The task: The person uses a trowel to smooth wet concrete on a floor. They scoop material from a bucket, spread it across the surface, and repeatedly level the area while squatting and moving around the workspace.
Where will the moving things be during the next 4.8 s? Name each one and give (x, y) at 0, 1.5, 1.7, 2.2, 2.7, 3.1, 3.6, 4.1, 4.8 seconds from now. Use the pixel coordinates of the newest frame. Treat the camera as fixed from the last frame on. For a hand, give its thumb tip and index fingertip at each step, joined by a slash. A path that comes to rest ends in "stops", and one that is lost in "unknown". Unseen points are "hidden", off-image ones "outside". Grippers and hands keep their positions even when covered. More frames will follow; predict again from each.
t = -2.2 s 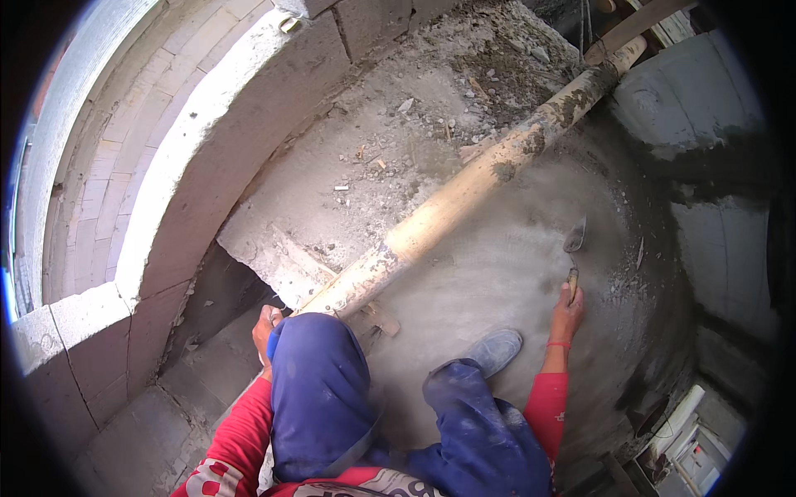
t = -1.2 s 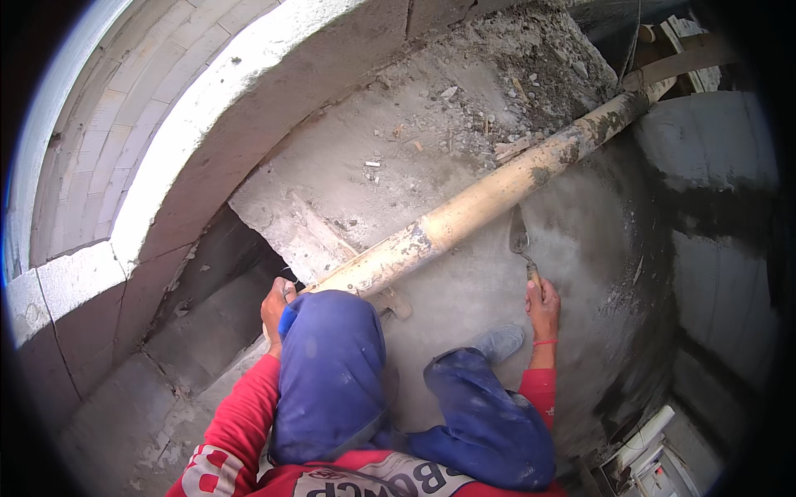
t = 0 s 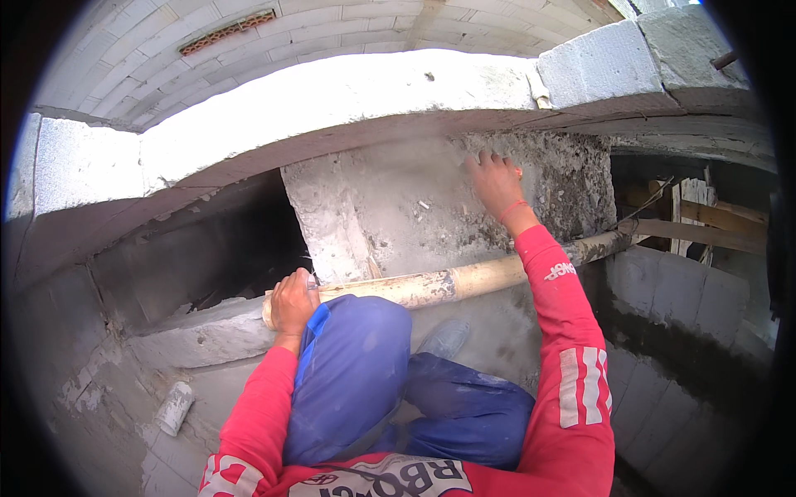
pointed metal trowel with wooden handle: (470, 170) (467, 226) (474, 203) (465, 208) (443, 221) (437, 239) (440, 219) (476, 240) (413, 331)
left hand: (312, 285)/(305, 279) (306, 285)/(302, 283) (307, 283)/(303, 284) (308, 285)/(302, 282) (309, 285)/(303, 281) (309, 286)/(303, 282) (310, 287)/(304, 283) (310, 282)/(306, 281) (299, 264)/(292, 264)
right hand: (480, 176)/(474, 166) (496, 220)/(488, 215) (502, 207)/(494, 201) (493, 214)/(486, 208) (470, 224)/(463, 220) (464, 233)/(458, 231) (467, 221)/(461, 216) (490, 238)/(487, 234) (418, 358)/(422, 353)

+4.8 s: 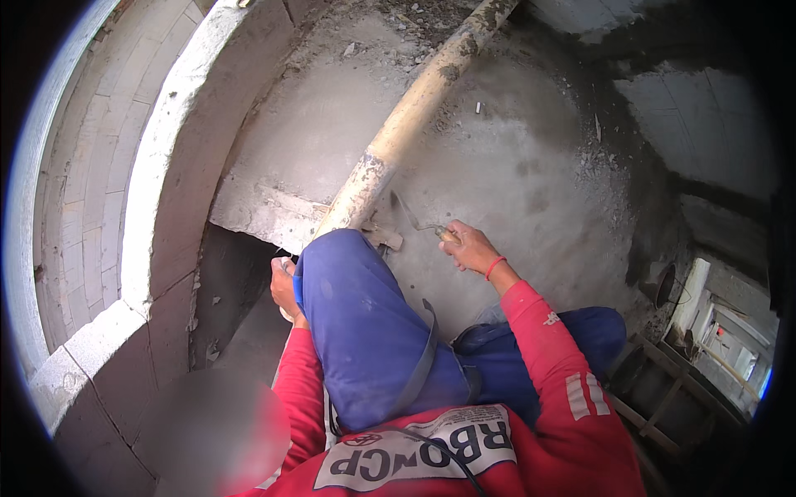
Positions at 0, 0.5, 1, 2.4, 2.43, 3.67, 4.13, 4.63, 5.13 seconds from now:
pointed metal trowel with wooden handle: (419, 224) (423, 200) (438, 199) (496, 165) (517, 165) (460, 189) (503, 189) (552, 189) (532, 181)
left hand: (288, 260)/(286, 266) (270, 256)/(270, 261) (267, 260)/(265, 264) (273, 258)/(273, 262) (273, 258)/(273, 262) (268, 260)/(266, 263) (259, 260)/(256, 263) (252, 258)/(245, 269) (336, 136)/(328, 149)
right hand: (443, 243)/(448, 234) (438, 215)/(440, 208) (457, 213)/(459, 205) (510, 188)/(513, 181) (525, 185)/(527, 180) (490, 199)/(492, 188) (527, 196)/(527, 185) (571, 199)/(571, 189) (545, 195)/(544, 184)

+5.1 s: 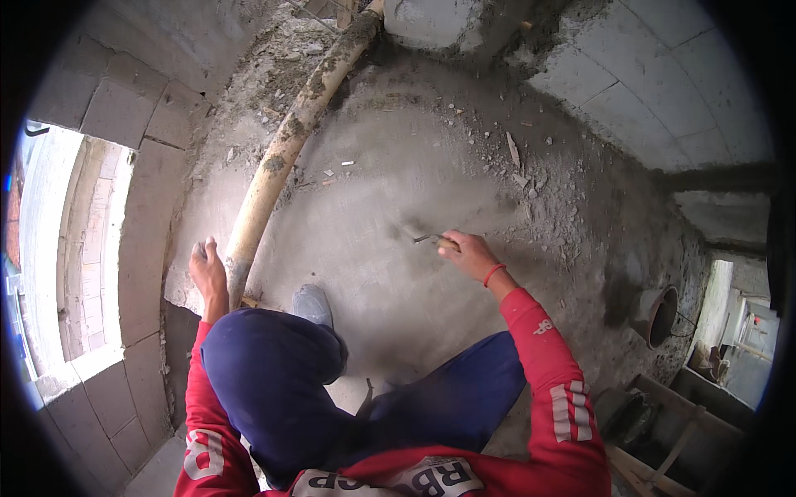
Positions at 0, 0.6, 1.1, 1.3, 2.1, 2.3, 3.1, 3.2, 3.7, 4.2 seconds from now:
pointed metal trowel with wooden handle: (425, 237) (404, 237) (321, 216) (367, 204) (399, 225) (493, 188) (488, 194) (466, 182) (349, 148) (325, 174)
left hand: (208, 239)/(211, 248) (280, 122)/(268, 135) (284, 119)/(272, 131) (282, 120)/(272, 132) (283, 120)/(269, 133) (284, 118)/(272, 133) (273, 117)/(278, 132) (239, 138)/(252, 146) (211, 205)/(226, 212) (223, 196)/(241, 205)
right hand: (441, 251)/(445, 237) (414, 257)/(423, 243) (336, 235)/(341, 227) (364, 229)/(373, 221) (411, 242)/(420, 236) (481, 214)/(494, 211) (480, 215)/(490, 217) (450, 211)/(458, 217) (360, 165)/(374, 162) (344, 180)/(353, 170)

